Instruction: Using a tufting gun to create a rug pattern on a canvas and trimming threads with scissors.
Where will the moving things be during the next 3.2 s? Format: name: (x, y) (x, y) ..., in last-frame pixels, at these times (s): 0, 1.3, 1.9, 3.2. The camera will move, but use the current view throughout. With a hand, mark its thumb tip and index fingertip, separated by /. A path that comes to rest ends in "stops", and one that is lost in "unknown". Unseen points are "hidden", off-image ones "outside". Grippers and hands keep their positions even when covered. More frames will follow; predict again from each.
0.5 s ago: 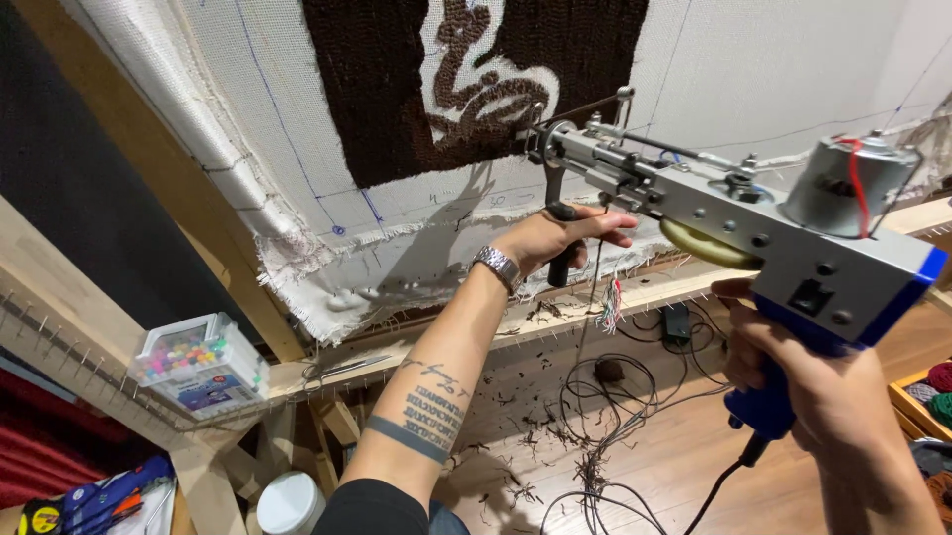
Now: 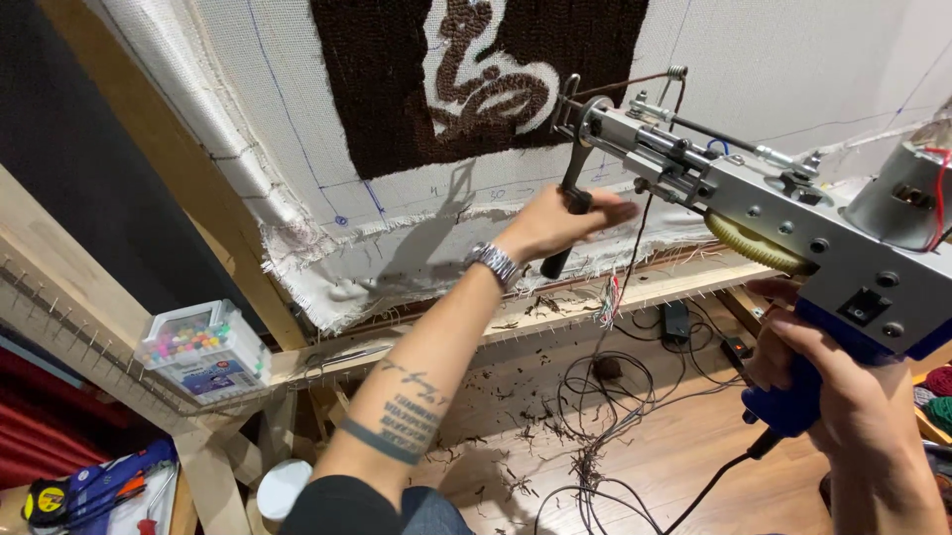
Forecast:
silver and blue tufting gun: (791, 226) (734, 229) (715, 217) (619, 205)
left hand: (621, 206)/(620, 206) (613, 236)/(615, 238) (611, 233)/(608, 227) (564, 206)/(560, 196)
right hand: (777, 320)/(759, 310) (732, 318)/(711, 291) (711, 302)/(693, 276) (599, 274)/(602, 268)

